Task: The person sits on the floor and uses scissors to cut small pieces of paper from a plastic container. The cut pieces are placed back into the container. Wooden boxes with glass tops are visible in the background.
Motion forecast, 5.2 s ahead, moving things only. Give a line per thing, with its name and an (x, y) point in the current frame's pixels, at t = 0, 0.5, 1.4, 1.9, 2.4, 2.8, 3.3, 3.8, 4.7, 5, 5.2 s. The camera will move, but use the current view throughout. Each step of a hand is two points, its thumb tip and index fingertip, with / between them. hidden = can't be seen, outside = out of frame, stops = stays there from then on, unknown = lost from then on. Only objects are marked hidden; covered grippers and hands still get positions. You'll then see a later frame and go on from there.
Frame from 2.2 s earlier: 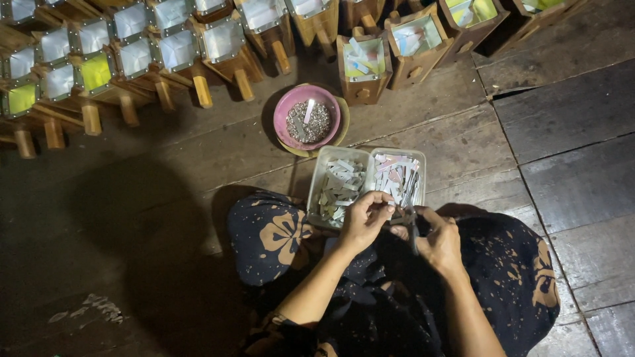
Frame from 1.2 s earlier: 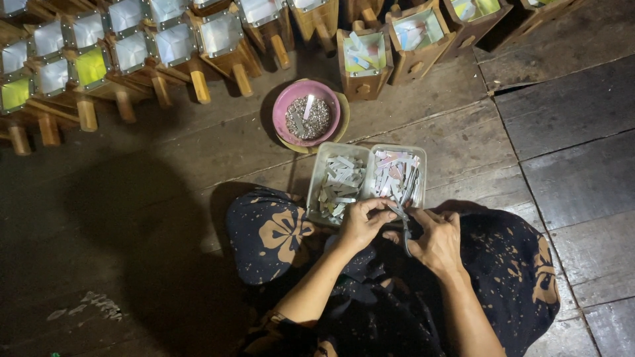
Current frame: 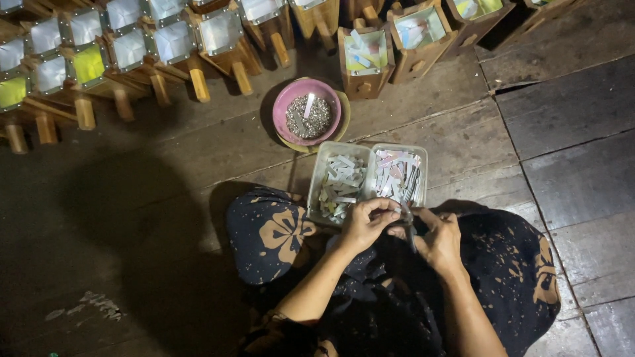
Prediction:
small paper strip: (397, 208) (393, 204) (385, 205) (386, 205) (387, 200) (390, 208) (389, 204) stops
left hand: (399, 215)/(398, 208) (392, 210)/(392, 194) (388, 212)/(387, 199) (391, 216)/(388, 200) (390, 203)/(383, 193) (390, 202)/(383, 194) (393, 212)/(385, 198) (395, 212)/(385, 202) (392, 209)/(381, 198) stops
right hand: (398, 238)/(408, 218) (396, 236)/(407, 216) (409, 239)/(400, 215) (412, 247)/(406, 225) (389, 238)/(398, 215) (384, 229)/(397, 216) (395, 234)/(405, 218) (394, 234)/(405, 216) (407, 237)/(404, 212) (408, 235)/(408, 216) (398, 238)/(407, 219)

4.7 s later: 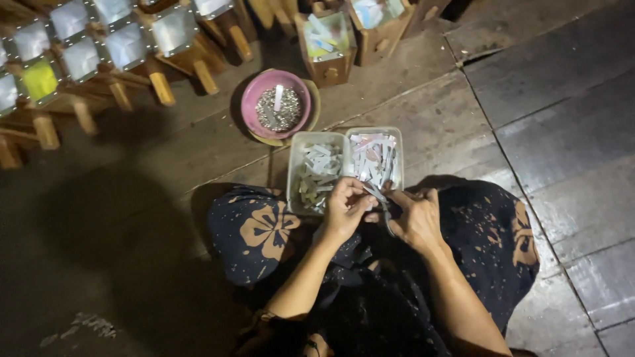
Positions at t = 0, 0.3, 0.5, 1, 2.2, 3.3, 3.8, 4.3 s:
metal scissors: (383, 201) (388, 203) (387, 203) (382, 206) (411, 199) (416, 207) (399, 215) (397, 217)
small paper strip: (368, 190) (372, 192) (370, 192) (366, 198) (330, 191) hidden hidden hidden
left hand: (373, 197)/(362, 188) (375, 198)/(363, 188) (373, 198)/(361, 186) (368, 204)/(363, 188) (342, 188)/(346, 182) (380, 203)/(381, 189) (386, 208)/(383, 194) (387, 213)/(382, 198)
right hand: (392, 223)/(386, 198) (392, 221)/(390, 202) (382, 225)/(390, 205) (378, 226)/(385, 203) (396, 204)/(407, 190) (408, 214)/(410, 195) (402, 238)/(402, 213) (400, 236)/(402, 218)

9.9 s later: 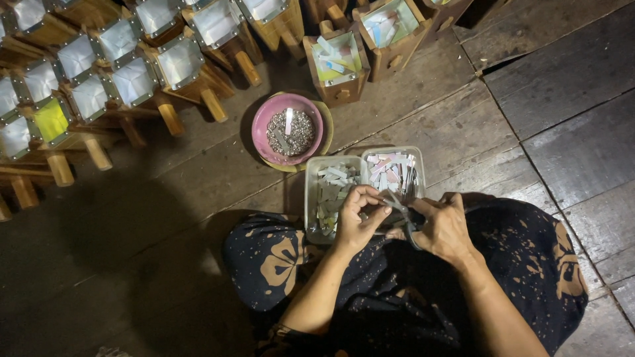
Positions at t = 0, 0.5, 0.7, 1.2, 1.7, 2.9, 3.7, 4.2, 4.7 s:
metal scissors: (405, 212) (402, 214) (402, 215) (402, 216) (402, 216) (427, 201) (403, 213) stops
left hand: (392, 208)/(380, 193) (389, 211)/(380, 197) (389, 212)/(380, 197) (390, 213)/(379, 199) (389, 212)/(377, 199) (390, 220)/(394, 213) (395, 211)/(391, 202) (398, 214)/(392, 209) (396, 213)/(389, 212)
right hand: (410, 232)/(412, 220) (410, 236)/(404, 211) (408, 234)/(404, 212) (404, 235)/(400, 210) (406, 233)/(400, 211) (416, 215)/(428, 193) (404, 233)/(407, 209) (405, 229)/(403, 209) (405, 224)/(403, 210)

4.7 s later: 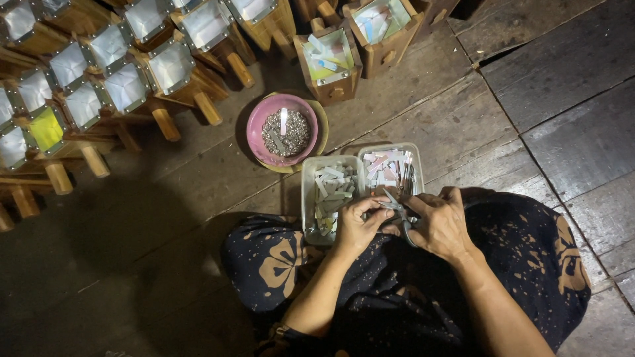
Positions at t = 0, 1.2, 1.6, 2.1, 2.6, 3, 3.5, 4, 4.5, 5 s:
left hand: (395, 209)/(388, 209) (387, 203)/(382, 185) (387, 206)/(380, 191) (386, 208)/(379, 196) (381, 201)/(372, 191) (377, 198)/(371, 189) (388, 207)/(376, 189) (390, 209)/(376, 194) (392, 208)/(375, 193) (389, 205)/(377, 188)
right hand: (404, 220)/(401, 207) (399, 235)/(409, 212) (402, 231)/(402, 209) (407, 232)/(403, 207) (406, 231)/(409, 208) (402, 231)/(408, 204) (408, 232)/(407, 212) (408, 230)/(407, 213) (412, 229)/(408, 212) (402, 231)/(410, 207)

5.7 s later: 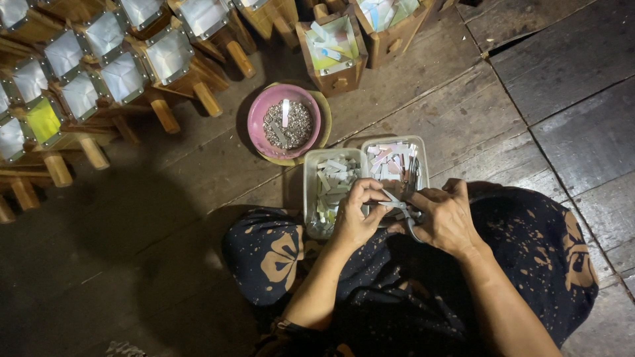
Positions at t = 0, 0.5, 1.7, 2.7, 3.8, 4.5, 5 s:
metal scissors: (404, 207) (404, 208) (428, 192) (429, 188) (431, 190) (418, 200) (415, 201)
left hand: (389, 206)/(382, 189) (391, 207)/(383, 191) (389, 202)/(387, 189) (386, 208)/(387, 190) (393, 195)/(395, 181) (392, 197)/(401, 195) (389, 192)/(388, 185)
right hand: (404, 227)/(412, 212) (409, 226)/(416, 214) (422, 207)/(430, 183) (418, 207)/(431, 181) (413, 205)/(427, 185) (410, 214)/(420, 195) (409, 218)/(418, 199)

